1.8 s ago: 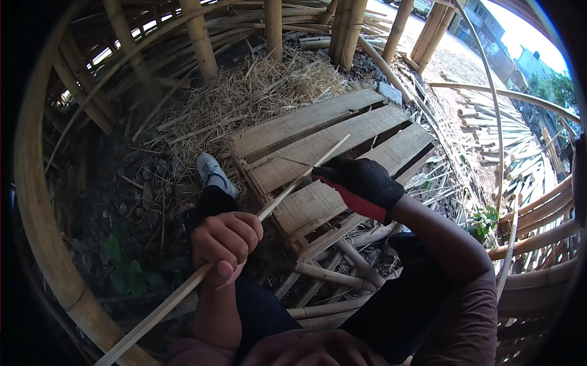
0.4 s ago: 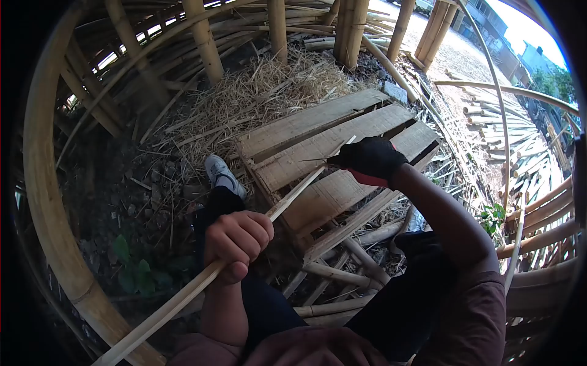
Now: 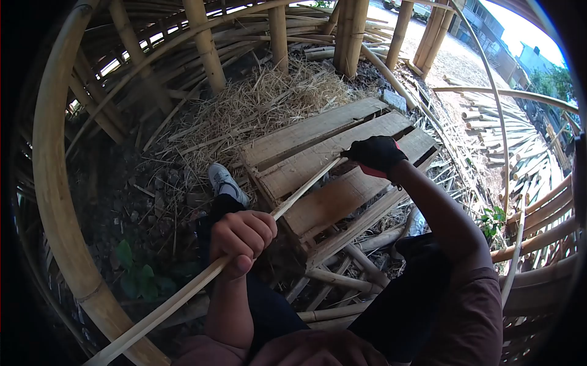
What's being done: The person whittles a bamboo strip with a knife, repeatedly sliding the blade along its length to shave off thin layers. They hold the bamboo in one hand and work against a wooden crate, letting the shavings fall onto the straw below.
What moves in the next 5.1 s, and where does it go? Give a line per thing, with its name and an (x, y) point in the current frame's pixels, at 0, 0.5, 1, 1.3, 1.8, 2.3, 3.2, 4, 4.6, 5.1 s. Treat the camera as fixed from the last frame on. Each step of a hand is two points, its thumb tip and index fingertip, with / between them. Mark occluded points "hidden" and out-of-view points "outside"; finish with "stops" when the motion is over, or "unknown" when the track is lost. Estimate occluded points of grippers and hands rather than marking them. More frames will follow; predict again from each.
long thin bamboo strip: (276, 214) (276, 213) (277, 213) (282, 215) (289, 209) (281, 207) (278, 210) (268, 216) (264, 230) (282, 203)
small knife: (343, 154) (349, 148) (350, 147) (351, 145) (354, 141) (357, 143) (358, 147) (380, 142) (388, 141) (375, 126)
left hand: (253, 266)/(236, 261) (254, 263)/(239, 260) (256, 263)/(238, 261) (262, 267)/(243, 264) (267, 258)/(250, 255) (252, 255)/(244, 253) (242, 260)/(235, 259) (228, 257)/(227, 264) (215, 274)/(218, 278) (247, 247)/(241, 253)
right hand: (349, 160)/(351, 157) (353, 156)/(358, 152) (353, 151)/(361, 150) (353, 150)/(361, 149) (354, 145)/(361, 147) (364, 150)/(367, 149) (362, 134)/(377, 152) (386, 128)/(396, 144) (394, 131)/(403, 148) (374, 131)/(381, 137)

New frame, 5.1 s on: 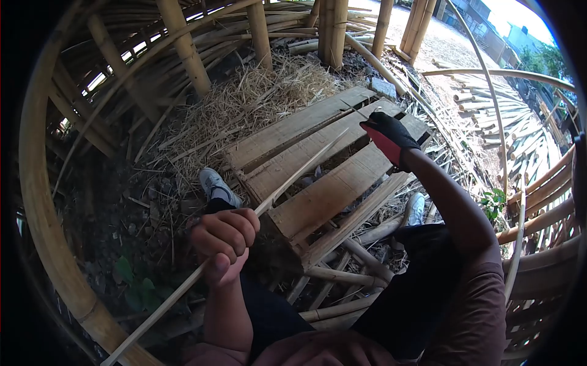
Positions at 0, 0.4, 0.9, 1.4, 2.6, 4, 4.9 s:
long thin bamboo strip: (260, 210) (271, 209) (275, 212) (283, 223) (268, 216) (264, 209) (272, 218)
small knife: (362, 115) (294, 174) (338, 148) (327, 167) (347, 144) (311, 161) (298, 188)
left hand: (223, 261)/(225, 264) (256, 266)/(241, 258) (266, 269)/(249, 263) (283, 285)/(257, 275) (252, 278)/(237, 268) (239, 258)/(237, 262) (264, 275)/(244, 267)
right hand: (361, 121)/(370, 127) (314, 186)/(304, 178) (345, 160)/(349, 160) (335, 171)/(343, 172) (353, 149)/(356, 151) (324, 172)/(324, 175) (314, 195)/(310, 191)

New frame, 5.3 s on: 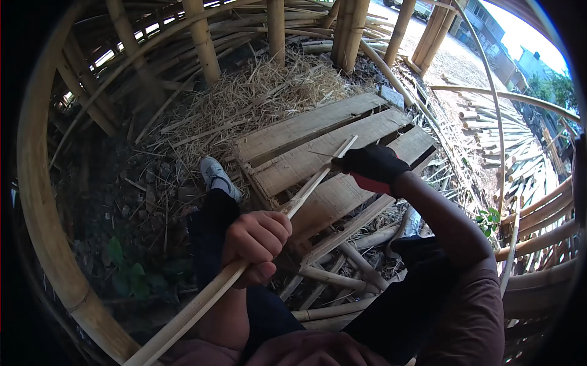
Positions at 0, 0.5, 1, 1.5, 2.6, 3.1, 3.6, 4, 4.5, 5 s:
long thin bamboo strip: (288, 211) (284, 208) (283, 210) (283, 211) (282, 217) (291, 225) (289, 222) (289, 218) (281, 206) (282, 211)
small knife: (332, 157) (325, 168) (331, 157) (348, 151) (332, 167) (314, 190) (321, 182) (334, 167) (376, 147) (298, 190)
left hand: (284, 275)/(255, 262) (270, 268)/(247, 258) (273, 272)/(249, 261) (270, 269)/(249, 261) (272, 275)/(246, 265) (292, 287)/(257, 273) (290, 281)/(256, 267) (287, 276)/(256, 264) (265, 264)/(244, 255) (265, 258)/(249, 261)
right hand: (337, 166)/(343, 170) (333, 170)/(338, 175) (336, 165)/(346, 171) (350, 147)/(365, 162) (335, 151)/(355, 175) (319, 170)/(340, 186) (321, 162)/(349, 182) (336, 145)/(357, 168) (371, 129)/(385, 148) (324, 193)/(306, 185)

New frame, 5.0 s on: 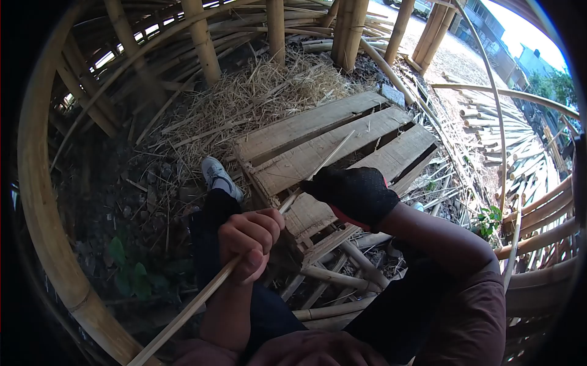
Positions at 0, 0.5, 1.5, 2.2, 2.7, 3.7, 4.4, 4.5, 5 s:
long thin bamboo strip: (283, 210) (287, 213) (279, 205) (281, 205) (270, 210) (271, 212) (276, 214) stops
small knife: (299, 188) (301, 186) (324, 156) (327, 147) (339, 141) (340, 140) (327, 151) (336, 145) (327, 152)
left hand: (266, 257)/(250, 261) (277, 267)/(252, 263) (255, 253)/(246, 257) (256, 254)/(245, 254) (247, 269)/(228, 263) (251, 267)/(231, 265) (260, 269)/(239, 266) (262, 268)/(239, 267) (261, 278)/(238, 267)
right hand: (325, 192)/(307, 184) (322, 191)/(310, 182) (338, 169)/(326, 160) (339, 140)/(351, 167) (344, 137)/(355, 161) (338, 147)/(345, 156) (344, 138)/(352, 153) (344, 138)/(351, 151) (339, 141)/(352, 157)

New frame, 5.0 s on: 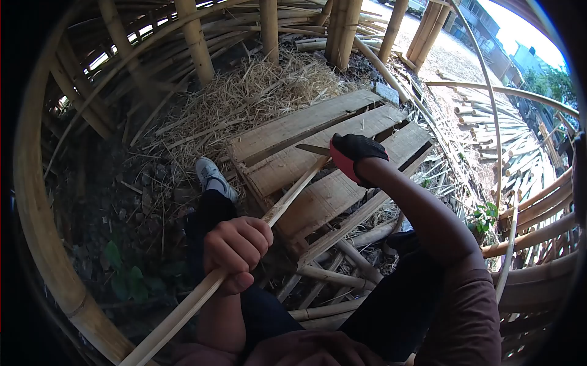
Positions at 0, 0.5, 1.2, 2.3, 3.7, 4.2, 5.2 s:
long thin bamboo strip: (271, 218) (282, 216) (271, 215) (266, 215) (270, 208) stops
small knife: (321, 151) (330, 144) (337, 142) (332, 141) (327, 137) (337, 134) (325, 138)
left hand: (256, 280)/(233, 269) (278, 274)/(251, 267) (251, 270)/(232, 269) (241, 263)/(231, 267) (250, 260)/(236, 260) stops
right hand: (333, 140)/(346, 155) (335, 142)/(347, 153) (347, 138)/(347, 154) (345, 129)/(354, 149) (334, 134)/(346, 158) (335, 133)/(345, 157) (325, 136)/(337, 162)

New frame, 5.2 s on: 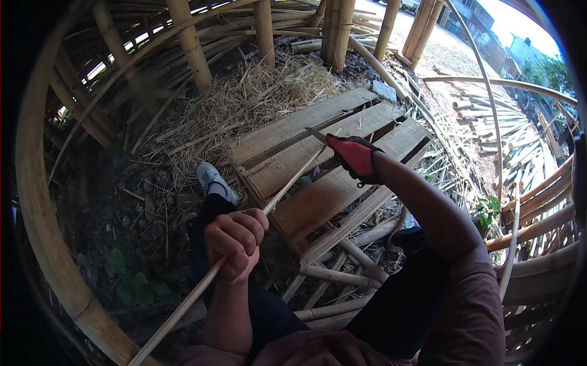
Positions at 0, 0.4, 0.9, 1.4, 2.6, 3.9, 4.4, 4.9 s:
long thin bamboo strip: (268, 210) (268, 210) (269, 211) (270, 211) (274, 212) (271, 213) (279, 223) (265, 213)
small knife: (322, 138) (320, 139) (284, 171) (290, 168) (273, 186) (292, 191) (315, 178) (326, 157)
right hand: (321, 136)/(334, 161) (317, 138)/(332, 165) (300, 164)/(316, 185) (299, 162)/(322, 191) (291, 176)/(304, 208) (323, 193)/(309, 185) (322, 186)/(325, 177) (327, 168)/(341, 158)

